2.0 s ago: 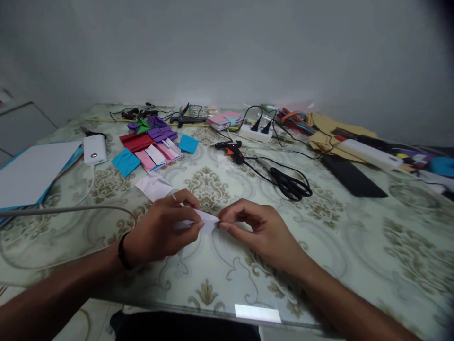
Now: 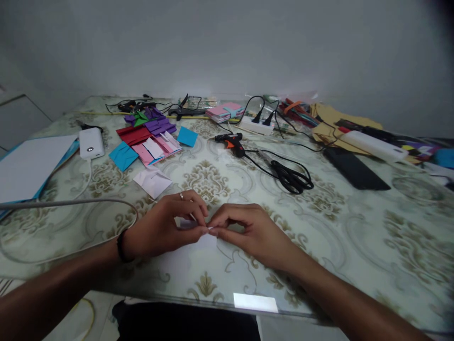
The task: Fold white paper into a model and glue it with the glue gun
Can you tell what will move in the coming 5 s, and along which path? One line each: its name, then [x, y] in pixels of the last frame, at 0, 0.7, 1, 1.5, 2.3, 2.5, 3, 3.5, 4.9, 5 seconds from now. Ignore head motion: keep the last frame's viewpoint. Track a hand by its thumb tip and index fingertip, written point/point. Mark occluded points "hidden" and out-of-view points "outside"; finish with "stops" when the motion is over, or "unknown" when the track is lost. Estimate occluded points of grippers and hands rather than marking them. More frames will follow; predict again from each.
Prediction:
white folded paper: [198, 237] [205, 194] [207, 211] [212, 205] [210, 203] [212, 199] [219, 207] [220, 208] [215, 214] [214, 215]
left hand: [207, 231]/[204, 233] [198, 201]/[195, 182] [199, 211]/[200, 193] [187, 190]/[191, 183] [186, 196]/[181, 196] [187, 196]/[182, 197] [189, 201]/[190, 201] [185, 199]/[184, 196] [197, 218]/[204, 211] [200, 221]/[204, 212]
right hand: [208, 231]/[209, 232] [235, 203]/[230, 202] [225, 205]/[228, 205] [227, 209]/[220, 208] [238, 198]/[235, 192] [234, 195]/[226, 186] [240, 206]/[228, 201] [241, 205]/[230, 205] [225, 219]/[221, 208] [224, 220]/[218, 212]

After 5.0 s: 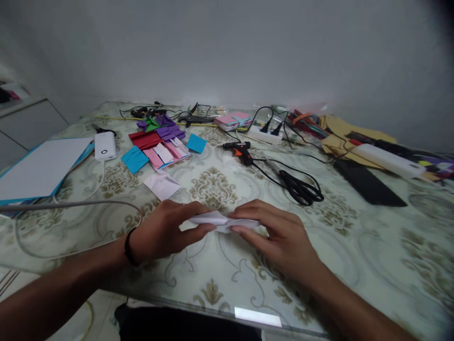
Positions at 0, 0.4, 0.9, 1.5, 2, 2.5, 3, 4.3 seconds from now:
white folded paper: [223, 222] [220, 231] [219, 233] [222, 234] [217, 224] [223, 222] [211, 216] [212, 212]
left hand: [210, 227]/[214, 218] [214, 235]/[216, 234] [211, 237]/[222, 231] [210, 230]/[214, 230] [204, 228]/[211, 227] [216, 246]/[226, 228] [212, 218]/[205, 225] [214, 218]/[209, 195]
right hand: [233, 227]/[228, 219] [230, 235]/[219, 233] [234, 236]/[225, 232] [232, 239]/[224, 235] [256, 225]/[243, 224] [230, 224]/[236, 249] [233, 223]/[238, 238] [233, 217]/[232, 198]

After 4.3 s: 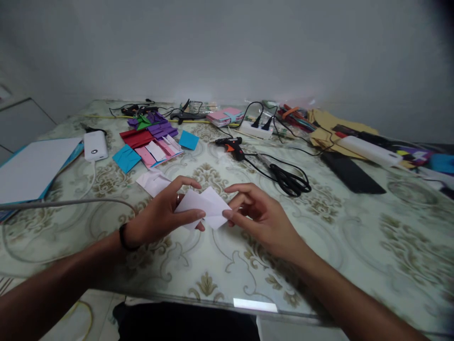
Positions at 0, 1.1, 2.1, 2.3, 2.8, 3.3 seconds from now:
white folded paper: [204, 207] [203, 223] [205, 225] [207, 227] [208, 231] [211, 233]
left hand: [206, 213]/[201, 192] [192, 213]/[196, 214] [168, 233]/[188, 222] [195, 241]/[204, 214] [206, 276]/[210, 224] [189, 285]/[199, 234]
right hand: [224, 212]/[223, 193] [218, 221]/[202, 218] [234, 245]/[210, 227] [231, 246]/[210, 228] [220, 256]/[202, 227] [239, 269]/[218, 238]

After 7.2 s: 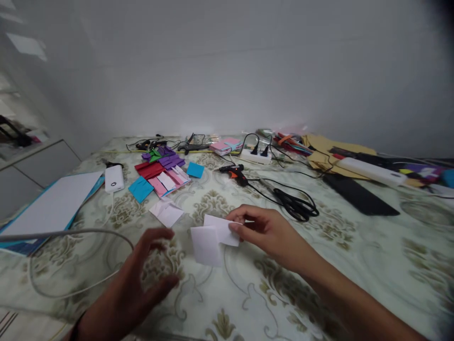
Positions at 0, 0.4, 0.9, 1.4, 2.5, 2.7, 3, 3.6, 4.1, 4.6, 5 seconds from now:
white folded paper: [214, 238] [217, 228] [217, 236] [217, 226] [214, 226] [216, 219] [220, 226] [216, 227] [219, 239] [224, 239] [230, 236]
left hand: [181, 269]/[174, 224] [222, 229]/[217, 233] [219, 242]/[210, 245] [219, 236]/[211, 238] [216, 233]/[206, 242] [215, 229]/[209, 238] [204, 222]/[212, 222] [215, 222]/[210, 228] [217, 235]/[210, 245] [215, 232]/[212, 242] [209, 225]/[206, 237]
right hand: [227, 223]/[225, 224] [228, 222]/[231, 225] [236, 221]/[239, 234] [230, 225]/[237, 237] [235, 224]/[239, 235] [237, 217]/[242, 227] [237, 218]/[224, 211] [229, 229]/[224, 218] [220, 238]/[222, 243] [228, 236]/[231, 244] [235, 233]/[240, 240]

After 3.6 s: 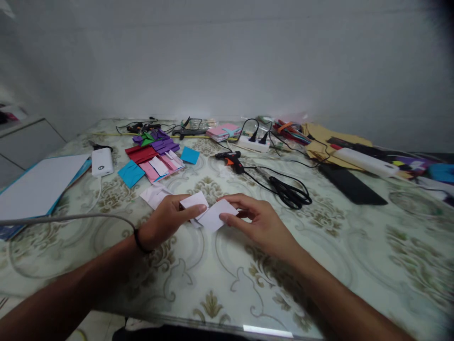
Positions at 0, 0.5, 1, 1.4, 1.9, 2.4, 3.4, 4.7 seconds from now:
white folded paper: [209, 212] [210, 224] [215, 225] [222, 221] [220, 230] [209, 212] [211, 227] [217, 225]
left hand: [208, 207]/[202, 213] [209, 221]/[202, 230] [207, 217]/[203, 227] [201, 210]/[197, 222] [208, 220]/[213, 211] [201, 212]/[198, 214] [206, 216]/[210, 220] [209, 222]/[214, 226]
right hand: [221, 215]/[217, 203] [212, 223]/[213, 228] [220, 221]/[223, 229] [227, 219]/[232, 226] [219, 223]/[221, 223] [226, 213]/[224, 224] [219, 220]/[217, 224] [220, 227]/[218, 227]

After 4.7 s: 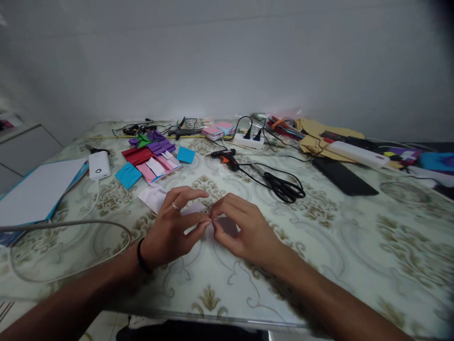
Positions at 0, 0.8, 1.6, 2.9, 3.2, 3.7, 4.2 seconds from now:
white folded paper: [211, 222] [210, 215] [211, 221] [221, 222] [221, 228] [219, 235] [219, 231]
left hand: [205, 219]/[209, 223] [194, 204]/[199, 208] [197, 211]/[200, 216] [187, 202]/[190, 207] [200, 213]/[203, 195] [205, 224]/[203, 226] [204, 221]/[205, 224]
right hand: [215, 223]/[212, 224] [233, 212]/[232, 214] [216, 217]/[216, 220] [227, 218]/[228, 226] [218, 220]/[222, 227] [216, 225]/[214, 229] [219, 225]/[215, 228]

